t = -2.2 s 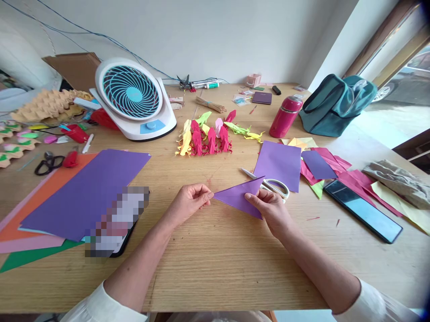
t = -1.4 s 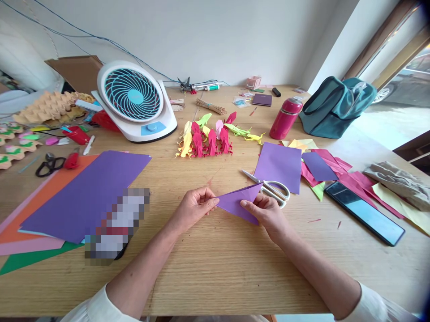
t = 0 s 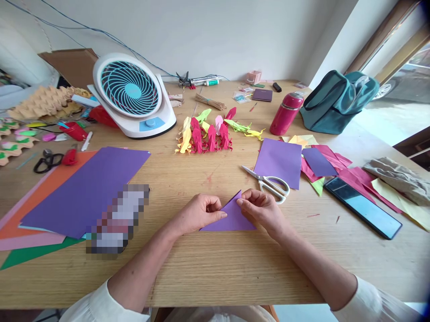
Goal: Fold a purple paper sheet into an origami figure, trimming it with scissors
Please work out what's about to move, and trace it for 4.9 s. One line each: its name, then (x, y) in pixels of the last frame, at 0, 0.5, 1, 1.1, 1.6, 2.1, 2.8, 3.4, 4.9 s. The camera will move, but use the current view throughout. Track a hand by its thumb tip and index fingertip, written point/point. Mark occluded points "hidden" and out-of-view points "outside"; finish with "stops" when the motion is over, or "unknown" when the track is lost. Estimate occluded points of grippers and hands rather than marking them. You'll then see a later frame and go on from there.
folded purple paper triangle: (230, 217) (232, 224) (232, 226) (231, 222) (230, 205) (230, 201) (229, 200) (229, 200) (226, 217)
left hand: (228, 215)/(214, 217) (228, 220)/(215, 221) (228, 221)/(215, 221) (228, 218)/(214, 218) (227, 202)/(220, 209) (223, 196)/(216, 209) (224, 199)/(225, 199) (223, 200)/(229, 192) (224, 211)/(224, 210)
right hand: (235, 203)/(241, 207) (248, 187)/(246, 194) (243, 190)/(248, 200) (248, 186)/(249, 197) (236, 203)/(244, 212) (238, 200)/(241, 206) (240, 199)/(237, 203) (242, 195)/(239, 188) (229, 236)/(223, 225)

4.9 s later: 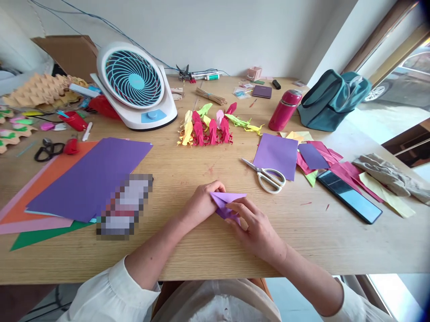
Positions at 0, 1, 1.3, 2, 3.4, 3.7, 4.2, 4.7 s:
folded purple paper triangle: (226, 203) (223, 199) (225, 193) (224, 204) (226, 203) (226, 202) (228, 204) (227, 207)
left hand: (224, 199)/(225, 198) (218, 199)/(220, 203) (231, 199)/(221, 204) (228, 196)/(212, 204) (231, 206)/(214, 212) (232, 207)/(214, 212) (232, 211)/(215, 215) (217, 221)/(232, 211)
right hand: (230, 219)/(224, 209) (245, 207)/(237, 207) (238, 213)/(230, 213) (243, 222)/(232, 220) (243, 223)/(233, 219) (244, 221)/(235, 217) (247, 219)/(241, 212) (256, 225)/(247, 221)

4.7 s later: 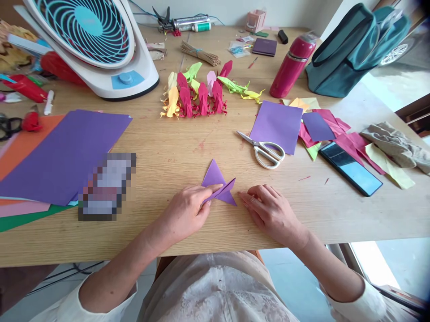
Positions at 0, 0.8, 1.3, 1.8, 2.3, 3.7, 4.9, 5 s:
folded purple paper triangle: (218, 185) (216, 183) (214, 183) (220, 195) (213, 189) (223, 195) (222, 198) (219, 199)
left hand: (207, 200)/(223, 189) (204, 199)/(221, 182) (204, 200)/(223, 185) (203, 208)/(225, 192) (227, 240)/(225, 206) (227, 213)/(227, 189) (219, 210)/(218, 185) (213, 208)/(211, 183)
right hand: (250, 202)/(240, 198) (227, 211)/(223, 207) (228, 211)/(220, 204) (251, 216)/(238, 207) (237, 217)/(226, 207) (230, 213)/(228, 190) (229, 212)/(232, 189) unknown

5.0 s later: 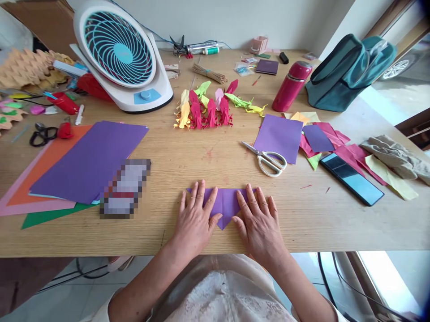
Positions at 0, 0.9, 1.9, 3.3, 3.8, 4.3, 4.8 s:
folded purple paper triangle: (225, 204) (231, 200) (233, 198) (229, 201) stops
left hand: (220, 212)/(218, 189) (232, 215)/(230, 188) (229, 212)/(231, 187) (231, 213)/(230, 189) (233, 213)/(229, 189) stops

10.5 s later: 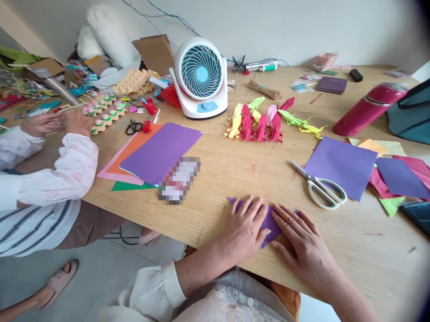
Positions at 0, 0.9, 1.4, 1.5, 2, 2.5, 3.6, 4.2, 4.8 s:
folded purple paper triangle: (269, 220) (267, 219) (263, 217) (264, 216) (258, 214) (256, 213) (265, 212) (265, 209) (269, 211)
left hand: (269, 229)/(268, 206) (265, 227)/(268, 205) (258, 228)/(259, 202) (258, 228)/(259, 201) (256, 226)/(251, 197) (251, 218)/(244, 192) (264, 224)/(265, 199) (260, 215)/(264, 199) (262, 225)/(269, 208)
right hand: (272, 239)/(270, 210) (273, 240)/(271, 210) (273, 235)/(271, 208) (274, 234)/(273, 207) (260, 230)/(261, 202) (262, 230)/(262, 202) (269, 224)/(270, 199) (290, 203)/(287, 193) (296, 199)/(292, 192)

